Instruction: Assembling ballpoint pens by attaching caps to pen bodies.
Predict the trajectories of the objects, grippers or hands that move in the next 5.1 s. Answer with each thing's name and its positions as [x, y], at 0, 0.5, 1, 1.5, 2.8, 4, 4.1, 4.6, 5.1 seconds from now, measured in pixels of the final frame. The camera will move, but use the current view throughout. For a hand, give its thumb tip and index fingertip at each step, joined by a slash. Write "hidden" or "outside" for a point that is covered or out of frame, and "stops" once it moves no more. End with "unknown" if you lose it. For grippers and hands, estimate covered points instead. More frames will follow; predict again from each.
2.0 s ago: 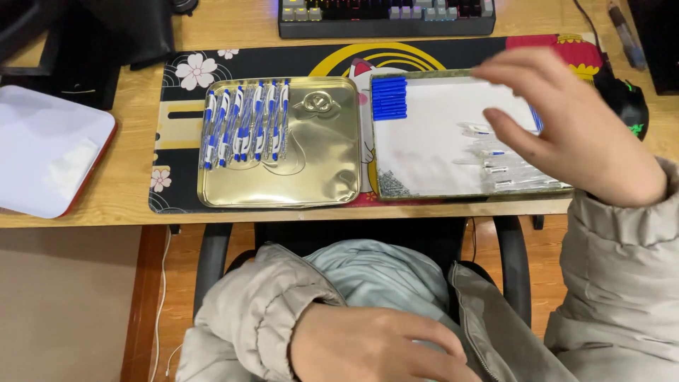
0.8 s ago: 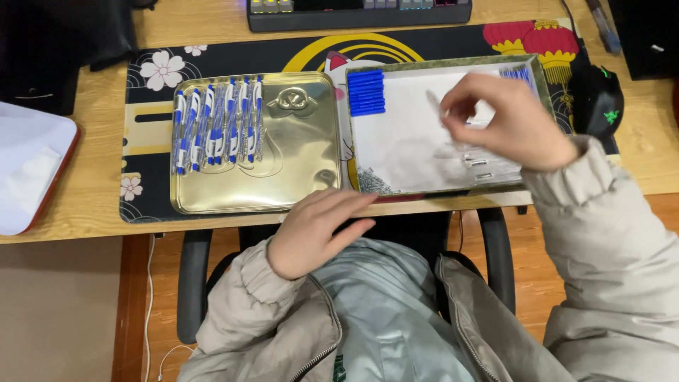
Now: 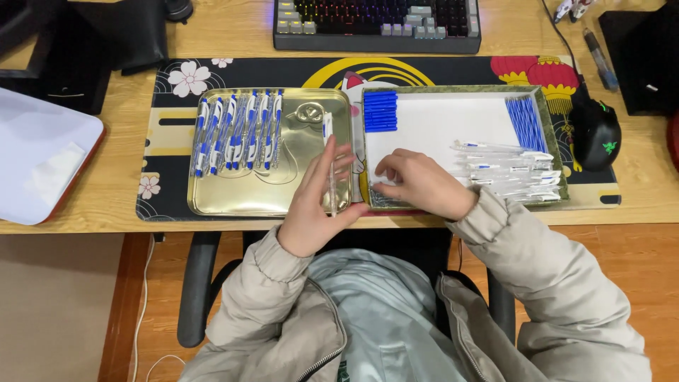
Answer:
clear pen barrel with white clip: [330, 161] [315, 152] [327, 161] [334, 165] [335, 177] [353, 194] [349, 195] [345, 193] [338, 186]
small metal spring: hidden [375, 183] [388, 180] [384, 172] [396, 150] hidden hidden hidden hidden
left hand: [367, 207]/[332, 137] [331, 186]/[321, 136] [343, 187]/[335, 147] [339, 184]/[347, 159] [341, 185]/[346, 163] [361, 196]/[378, 179] [359, 196]/[377, 179] [356, 192]/[372, 175] [344, 188]/[359, 169]
right hand: [377, 185]/[378, 173] [380, 188]/[378, 183] [390, 179]/[390, 180] [389, 177]/[389, 173] [408, 153]/[411, 150] [398, 171]/[390, 163] [437, 143]/[437, 132] [517, 126]/[529, 138] [505, 120]/[515, 119]

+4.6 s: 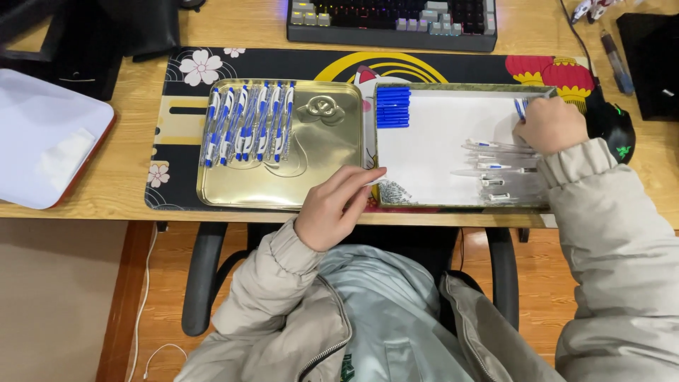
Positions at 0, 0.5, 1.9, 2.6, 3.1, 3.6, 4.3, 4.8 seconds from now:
clear pen barrel with white clip: [359, 187] [349, 180] [356, 207] [356, 204] [361, 200] [353, 198] [348, 193] [367, 213]
thin blue ink refill: [521, 112] [520, 105] [417, 206] [413, 196] [379, 197] hidden hidden hidden
blue pen plunger cap: hidden hidden hidden hidden hidden [390, 123] [411, 127] [445, 215]
left hand: [367, 188]/[383, 171] [354, 183]/[370, 164] [386, 207]/[389, 201] [386, 201]/[389, 195] [387, 199]/[392, 188] [380, 196]/[386, 187] [374, 189]/[379, 178] [396, 208]/[407, 200]
right hand: [527, 127]/[539, 139] [517, 120]/[527, 119] [429, 202]/[422, 203] [423, 192]/[418, 194] [393, 179]/[394, 167] [399, 130]/[401, 122] [412, 139]/[415, 130] [446, 214]/[445, 191]

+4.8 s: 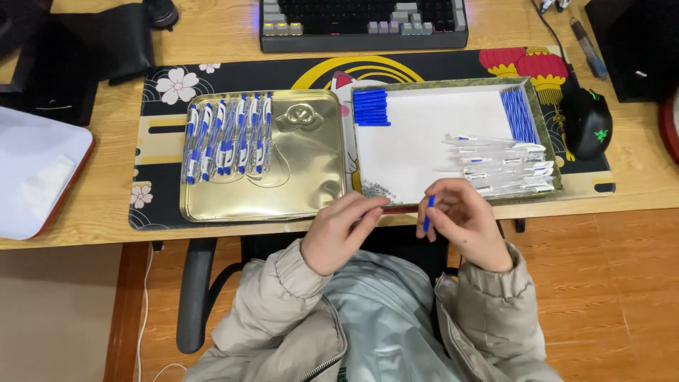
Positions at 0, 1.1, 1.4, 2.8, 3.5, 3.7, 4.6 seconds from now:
clear pen barrel with white clip: [350, 218] [364, 227] [364, 235] [364, 230] [325, 221] [273, 213] [291, 195]
blue pen plunger cap: [429, 213] [407, 225] [414, 229] [390, 224] [318, 195] [244, 184] [272, 177]
left hand: [378, 210]/[388, 201] [393, 226]/[398, 221] [397, 234]/[403, 227] [390, 230]/[392, 221] [310, 179]/[321, 214] [240, 168]/[251, 199] [279, 181]/[304, 172]
right hand: [429, 212]/[426, 189] [412, 222]/[396, 217] [406, 233]/[404, 226] [402, 230]/[389, 221] [421, 218]/[406, 204] [426, 220]/[409, 204] [565, 159]/[549, 151]

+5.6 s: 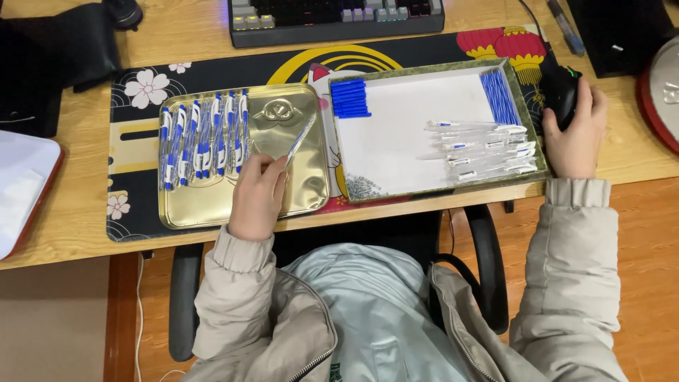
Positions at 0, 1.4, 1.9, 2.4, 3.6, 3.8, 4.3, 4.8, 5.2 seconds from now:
clear pen barrel with white clip: [297, 145] [250, 130] stops
left hand: [281, 172]/[283, 157] [274, 162]/[260, 152] [277, 161]/[257, 153] [288, 164]/[261, 140] [333, 191]/[336, 178] [332, 193]/[338, 181] stops
right hand: [549, 111]/[582, 79] [550, 110]/[582, 79] [550, 112]/[580, 81] [551, 112]/[580, 81] [548, 111]/[573, 79] [545, 110]/[573, 79] [549, 106]/[573, 79] [573, 81]/[573, 69] [444, 129]/[444, 123]

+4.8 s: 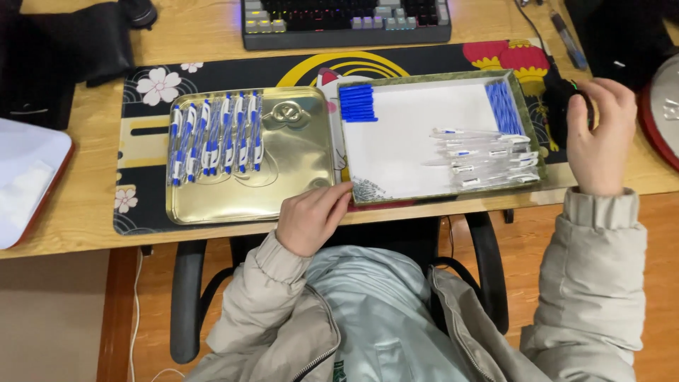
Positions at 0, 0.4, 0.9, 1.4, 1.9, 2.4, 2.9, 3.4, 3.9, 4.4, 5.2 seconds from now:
clear pen barrel with white clip: [473, 133] [469, 133] [469, 119] [379, 222] [290, 210] [291, 213] [292, 209] [304, 197] [329, 208] [319, 201] [295, 194]
small metal spring: hidden hidden hidden hidden hidden hidden [370, 174] [365, 165] [353, 195] [343, 187] [373, 156]
left hand: [347, 196]/[351, 185] [344, 198]/[349, 184] [344, 195]/[349, 184] [359, 224]/[356, 211] [284, 189]/[286, 181] [292, 193]/[296, 185] [294, 191]/[299, 184] [321, 192]/[321, 180] [355, 204]/[354, 194] [340, 193]/[340, 188] [313, 179]/[311, 176]
right hand: [578, 96]/[578, 84] [450, 138]/[450, 132] [455, 127]/[450, 112] [369, 204]/[358, 206] [370, 178]/[368, 175] [363, 182]/[362, 180] [371, 175]/[368, 171] [370, 165]/[368, 162] [352, 201]/[350, 189] [352, 187]/[344, 178] [378, 139]/[373, 138]

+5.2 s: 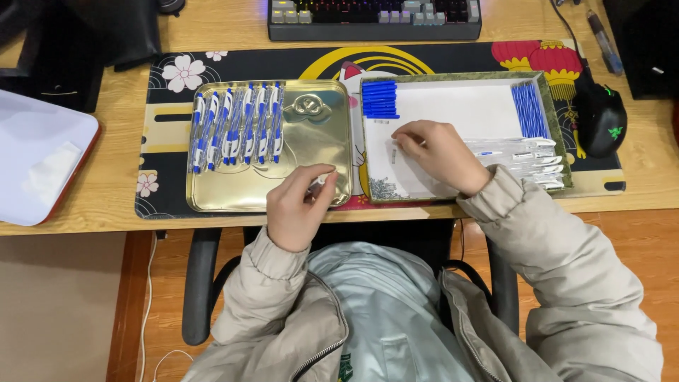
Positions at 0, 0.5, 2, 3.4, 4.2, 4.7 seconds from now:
clear pen barrel with white clip: [315, 188] [325, 191] [337, 193] [338, 190] [331, 187] [337, 195]
small metal spring: [394, 154] [386, 138] [351, 182] hidden hidden hidden
thin blue ink refill: hidden hidden hidden [520, 108] [522, 100] [398, 175]
left hand: [334, 173]/[332, 170] [344, 180]/[344, 176] [349, 188]/[352, 169] [353, 185]/[353, 169] [346, 182]/[346, 165] [354, 190]/[357, 180]
right hand: [400, 137]/[394, 136] [388, 134]/[387, 126] [356, 182]/[350, 175] [518, 93]/[537, 103] [528, 87]/[539, 95] [410, 170]/[396, 169]

